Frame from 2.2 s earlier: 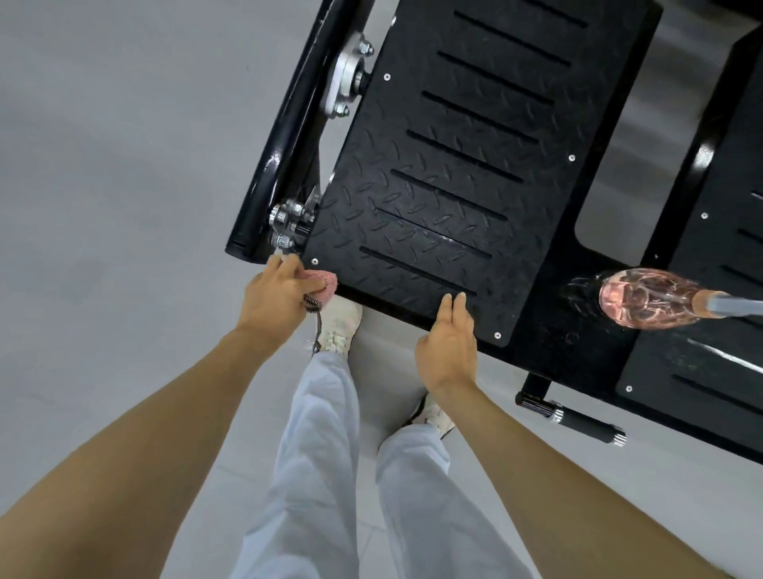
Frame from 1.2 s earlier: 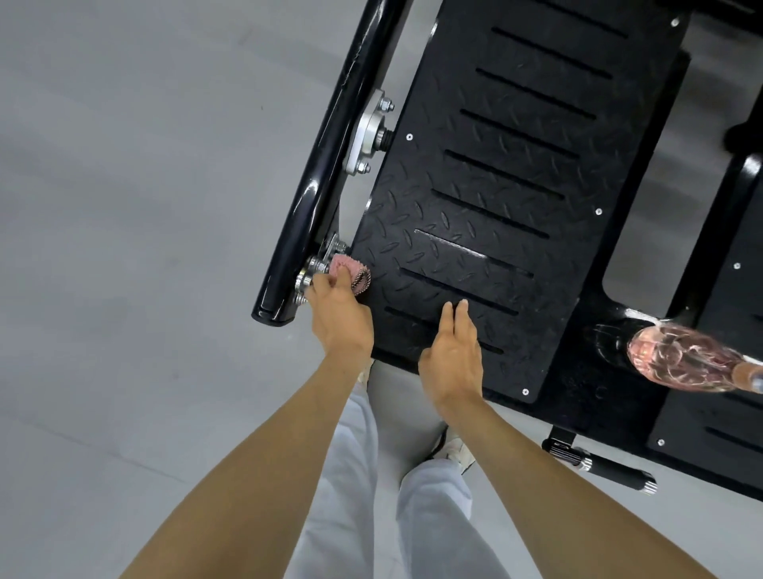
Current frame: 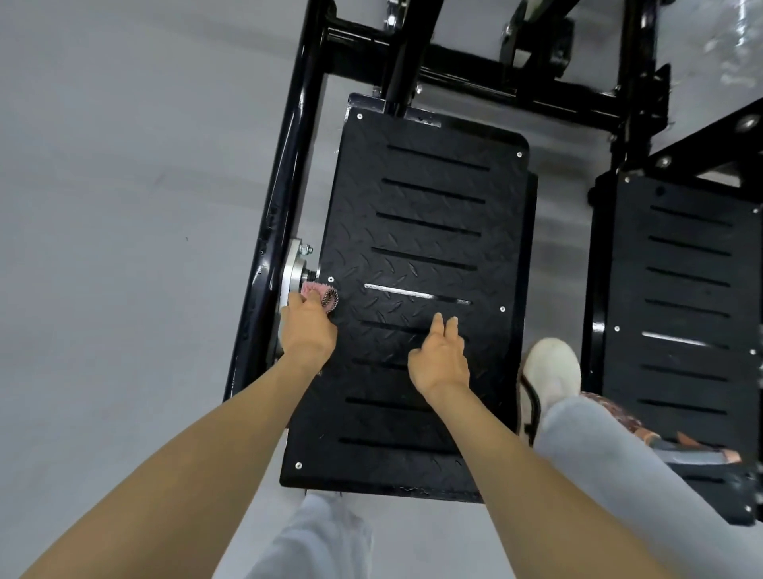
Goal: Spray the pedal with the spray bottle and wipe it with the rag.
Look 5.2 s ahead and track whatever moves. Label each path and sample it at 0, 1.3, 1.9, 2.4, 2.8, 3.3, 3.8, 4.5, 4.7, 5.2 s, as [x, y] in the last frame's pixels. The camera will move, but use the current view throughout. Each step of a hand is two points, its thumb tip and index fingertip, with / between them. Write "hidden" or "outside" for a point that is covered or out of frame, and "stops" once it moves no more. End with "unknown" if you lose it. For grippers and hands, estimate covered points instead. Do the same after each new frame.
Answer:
pink rag with gray mesh: [318, 295] [346, 154] [367, 100] [493, 134] [522, 163] [461, 170] [402, 158] [391, 154] [429, 164] [483, 195]
left hand: [315, 324]/[312, 302] [344, 169]/[335, 153] [358, 121]/[357, 101] [476, 146]/[486, 125] [495, 173]/[525, 150] [449, 172]/[460, 154] [378, 164]/[403, 137] [372, 171]/[384, 135] [411, 178]/[421, 143] [460, 206]/[489, 174]
right hand: [420, 350]/[443, 310] [453, 241]/[477, 212] [468, 223]/[491, 199] [486, 227]/[515, 207] [485, 232]/[517, 217] [483, 236]/[514, 217] [467, 238]/[495, 217] [462, 242]/[490, 214] [474, 252]/[504, 226] [470, 254]/[503, 231]

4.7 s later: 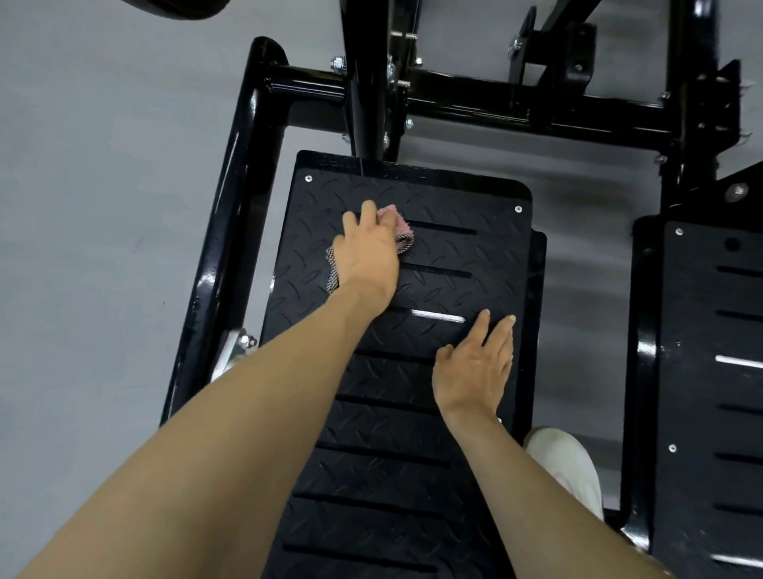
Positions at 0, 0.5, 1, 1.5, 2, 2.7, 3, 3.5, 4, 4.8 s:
pink rag with gray mesh: [395, 230] [465, 268] [445, 280] [345, 266] [355, 267] [455, 332] [465, 333] [329, 310] [327, 310] [362, 363]
left hand: [372, 249]/[383, 204] [435, 282]/[472, 241] [412, 286]/[453, 254] [324, 289]/[337, 248] [337, 292]/[343, 249] [430, 343]/[460, 305] [444, 347]/[466, 310] [297, 331]/[320, 287] [295, 337]/[320, 288] [340, 381]/[360, 334]
right hand: [454, 345]/[495, 308] [448, 348]/[494, 314] [449, 360]/[505, 333] [441, 374]/[495, 341] [442, 383]/[490, 345] [445, 395]/[498, 360] [443, 394]/[498, 362] [429, 394]/[474, 352] [424, 394]/[469, 354] [423, 401]/[470, 364]

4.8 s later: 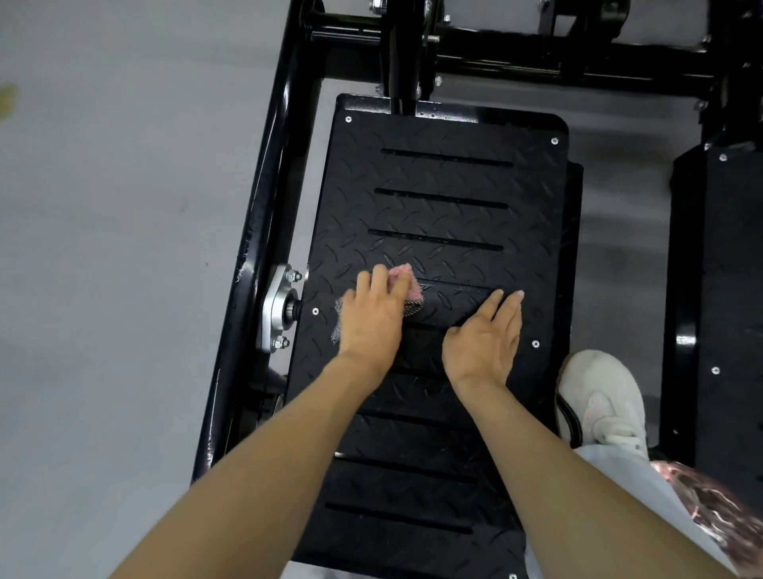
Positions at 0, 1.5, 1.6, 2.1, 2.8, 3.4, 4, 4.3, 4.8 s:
pink rag with gray mesh: [404, 288] [387, 330] [379, 341] [379, 329] [485, 346] [486, 346] [359, 346] [348, 377] [375, 376]
left hand: [383, 305]/[402, 260] [359, 359]/[383, 315] [347, 365]/[375, 321] [352, 352]/[375, 302] [456, 360]/[488, 317] [453, 372]/[483, 321] [331, 383]/[352, 331] [321, 411]/[338, 362] [347, 406]/[369, 355]
right hand: [462, 324]/[509, 288] [485, 369]/[519, 325] [477, 373]/[509, 331] [479, 403]/[515, 356] [495, 412]/[534, 365] [504, 419]/[533, 369] [483, 428]/[512, 378] [482, 424]/[512, 377] [492, 430]/[522, 388]

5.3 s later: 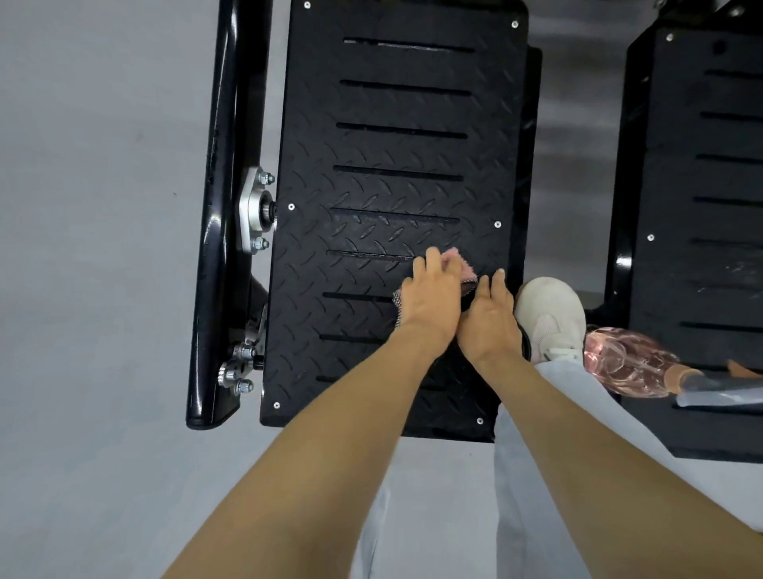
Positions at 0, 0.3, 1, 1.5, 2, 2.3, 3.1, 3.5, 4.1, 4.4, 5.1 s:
pink rag with gray mesh: [457, 270] [409, 268] [328, 265] [387, 310] [379, 310] [450, 313] [322, 352] [426, 357] [446, 353] [367, 351] [315, 391]
left hand: [441, 289]/[451, 247] [384, 294]/[403, 243] [303, 302]/[321, 250] [368, 331]/[378, 286] [362, 335]/[372, 290] [434, 329]/[448, 289] [287, 398]/[313, 351] [412, 376]/[422, 336] [430, 368]/[445, 333] [346, 364]/[371, 325] [269, 442]/[305, 388]
right hand: [467, 307]/[491, 272] [465, 306]/[489, 271] [447, 310]/[467, 267] [451, 330]/[477, 292] [459, 349]/[490, 314] [459, 348]/[487, 314] [443, 364]/[473, 323] [458, 382]/[492, 340] [460, 380]/[492, 339] [453, 383]/[483, 340] [450, 404]/[480, 356]

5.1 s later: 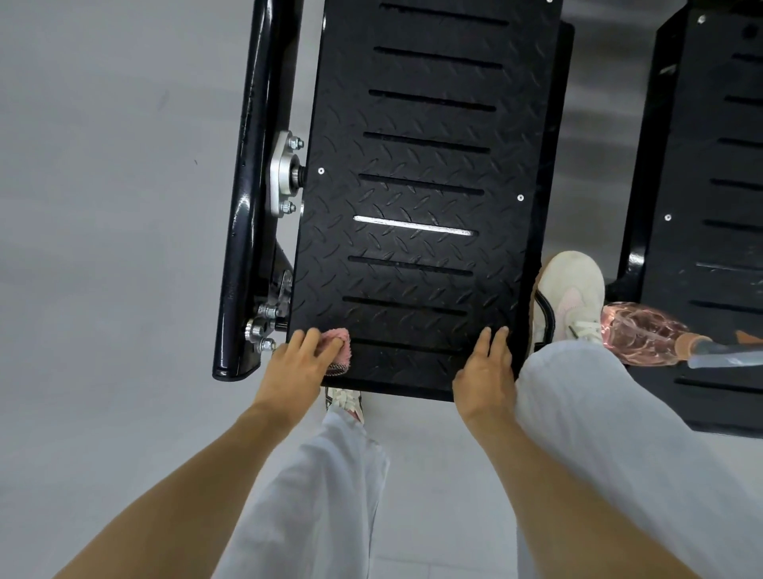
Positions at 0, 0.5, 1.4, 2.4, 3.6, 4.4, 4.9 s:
pink rag with gray mesh: [335, 351] [430, 363] [459, 362] [437, 282] [546, 247] [560, 121] [565, 84]
left hand: [291, 396]/[326, 348] [403, 401]/[424, 359] [441, 374]/[471, 335] [401, 290]/[446, 262] [515, 262]/[547, 236] [522, 133]/[582, 93] [515, 103]/[567, 60]
right hand: [465, 368]/[496, 324] [470, 375]/[496, 325] [475, 358]/[499, 330] [461, 367]/[483, 313] [558, 333]/[572, 279] [555, 274]/[540, 271] [533, 268]/[530, 258]

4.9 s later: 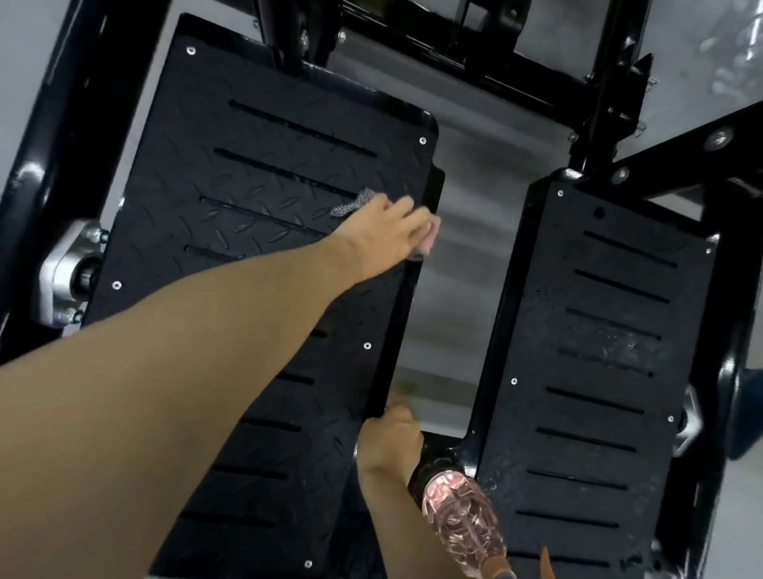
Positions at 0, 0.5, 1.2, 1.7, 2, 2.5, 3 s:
pink rag with gray mesh: [423, 235] [423, 218] [362, 443] [337, 557] [349, 508] outside outside
left hand: [373, 241]/[427, 212] [382, 245]/[417, 197] [339, 467]/[378, 424] [306, 575]/[363, 542] [319, 530]/[362, 483] outside outside/[165, 575]
right hand: [378, 417]/[377, 406] [384, 425]/[383, 406] [365, 530]/[384, 467] outside/[387, 524] outside/[376, 544] outside outside/[372, 574]

